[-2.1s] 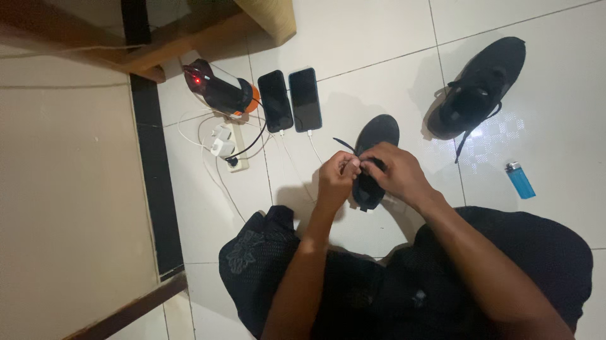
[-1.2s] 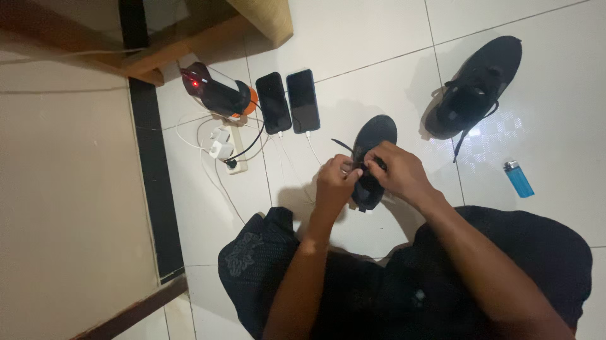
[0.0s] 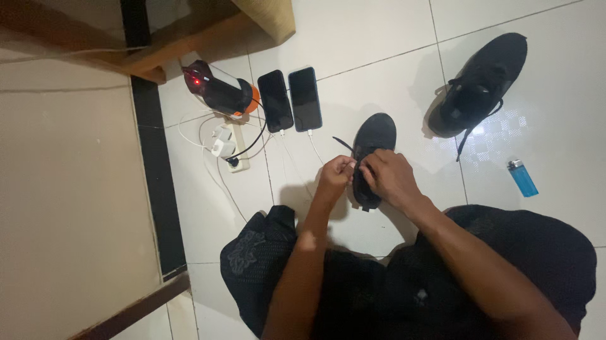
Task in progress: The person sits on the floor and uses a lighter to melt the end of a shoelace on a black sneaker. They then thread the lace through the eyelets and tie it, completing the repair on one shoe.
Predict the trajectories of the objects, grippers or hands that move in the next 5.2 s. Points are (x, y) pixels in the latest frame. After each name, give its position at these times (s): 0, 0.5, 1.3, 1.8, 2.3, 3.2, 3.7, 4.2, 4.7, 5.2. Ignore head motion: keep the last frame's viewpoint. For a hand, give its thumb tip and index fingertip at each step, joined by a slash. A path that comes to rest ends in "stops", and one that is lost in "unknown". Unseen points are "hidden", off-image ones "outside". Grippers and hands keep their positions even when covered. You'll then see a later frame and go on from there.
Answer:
black shoelace: (356, 159) (354, 161) (333, 172) (344, 167) (344, 173) (359, 159) (371, 160) (365, 163) stops
left hand: (354, 164)/(357, 164) (348, 164)/(349, 164) (267, 165)/(271, 165) (337, 175)/(335, 168) (348, 159)/(346, 158) (350, 144)/(355, 145) (373, 161)/(377, 156) (379, 170)/(379, 168) (381, 169)/(378, 172) (381, 172)/(381, 174)
right hand: (363, 170)/(367, 166) (371, 179)/(372, 151) (380, 173)/(391, 143) (378, 178)/(390, 146) (370, 178)/(370, 149) (383, 167)/(394, 148) (385, 169)/(387, 165) (389, 168)/(393, 169) stops

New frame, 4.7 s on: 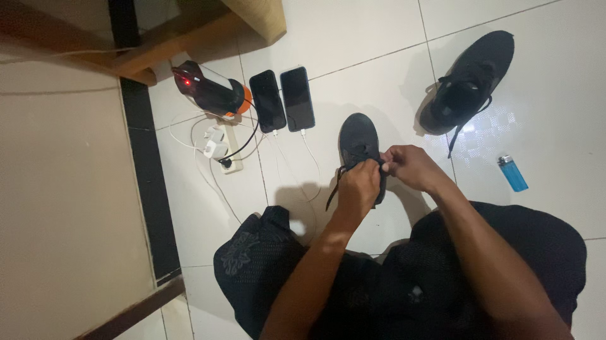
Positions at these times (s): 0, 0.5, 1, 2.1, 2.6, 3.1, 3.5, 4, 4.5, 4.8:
black sneaker: (362, 157) (362, 158) (361, 157) (362, 156) (363, 158) (363, 154) (363, 158) (364, 168) stops
black shoelace: (358, 161) (359, 162) (359, 161) (361, 161) (360, 161) (359, 156) (360, 160) (367, 164) (374, 162) (378, 169)
left hand: (376, 167)/(373, 171) (376, 170)/(376, 172) (376, 166)/(373, 168) (375, 167)/(372, 168) (374, 167)/(372, 167) (371, 167)/(368, 161) (372, 168)/(371, 162) (373, 166)/(368, 157) (371, 163)/(372, 152) (377, 164)/(382, 161)
right hand: (384, 168)/(387, 167) (383, 169)/(386, 168) (382, 170)/(386, 170) (381, 170)/(386, 173) (394, 295)/(373, 309) (408, 204)/(401, 199) (383, 181)/(386, 169) (385, 162)/(388, 161) stops

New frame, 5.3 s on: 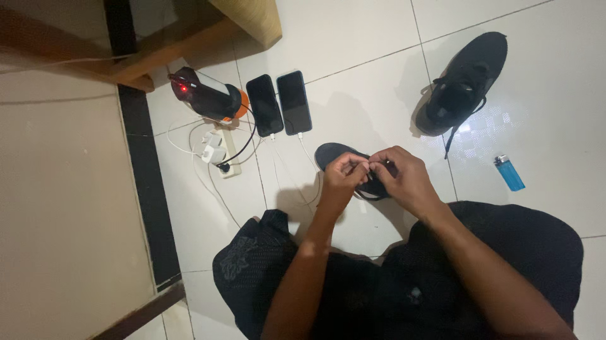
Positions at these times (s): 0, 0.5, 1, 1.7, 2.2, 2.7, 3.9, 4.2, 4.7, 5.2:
black sneaker: (360, 171) (362, 174) (372, 182) stops
black shoelace: (368, 170) (368, 171) (370, 182) (372, 182) stops
right hand: (373, 167)/(372, 160) (382, 160)/(385, 159) (383, 163)/(384, 158) (376, 173)/(378, 167) (373, 177)/(377, 172) (374, 169)/(379, 169) (376, 171)/(381, 177) (378, 173)/(378, 171) (379, 171)/(378, 167) (377, 171)/(374, 165)

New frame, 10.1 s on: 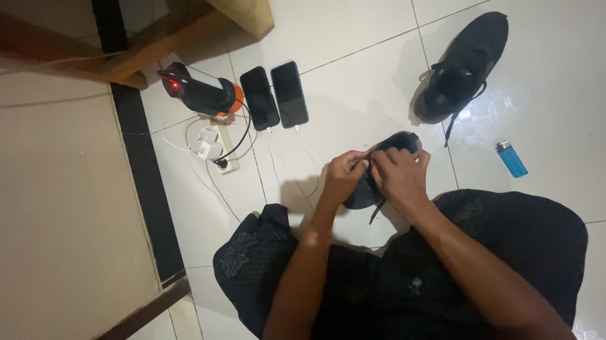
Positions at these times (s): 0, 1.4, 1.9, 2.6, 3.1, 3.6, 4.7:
right hand: (372, 167)/(373, 158) (376, 163)/(379, 162) (375, 164)/(377, 164) (375, 166)/(378, 162) (377, 164)/(379, 160) (378, 155)/(380, 156) (397, 144)/(399, 119)

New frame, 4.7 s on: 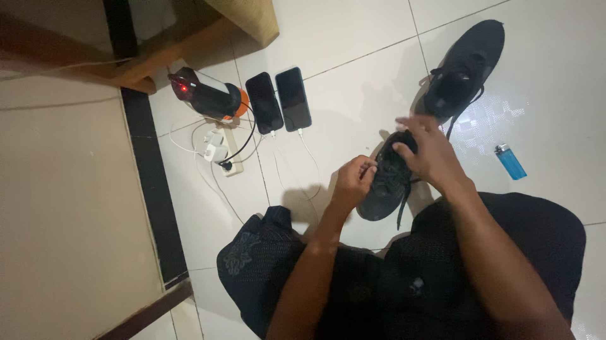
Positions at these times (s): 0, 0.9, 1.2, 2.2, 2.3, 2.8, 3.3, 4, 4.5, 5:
black sneaker: (388, 176) (381, 181) (380, 181) (375, 182) (373, 182) (370, 169) (366, 166) (359, 157) (367, 162) (365, 161)
black shoelace: (384, 177) (378, 178) (381, 176) (395, 153) (390, 157) (372, 169) (369, 166) (359, 159) (369, 160) (368, 159)
left hand: (373, 168)/(374, 165) (368, 161)/(364, 152) (382, 204)/(371, 163) (357, 184)/(353, 170) (364, 189)/(356, 195) (352, 181)/(352, 192) (362, 183)/(345, 154) (351, 175)/(339, 152) (359, 175)/(344, 150) (354, 170)/(356, 161)
right hand: (398, 147)/(400, 123) (373, 169)/(382, 169) (380, 159)/(380, 157) (478, 94)/(499, 78) (439, 115)/(434, 100) (386, 167)/(389, 163) (386, 190)/(376, 153) (371, 176)/(364, 167) (373, 158)/(372, 156) (376, 180)/(383, 156)

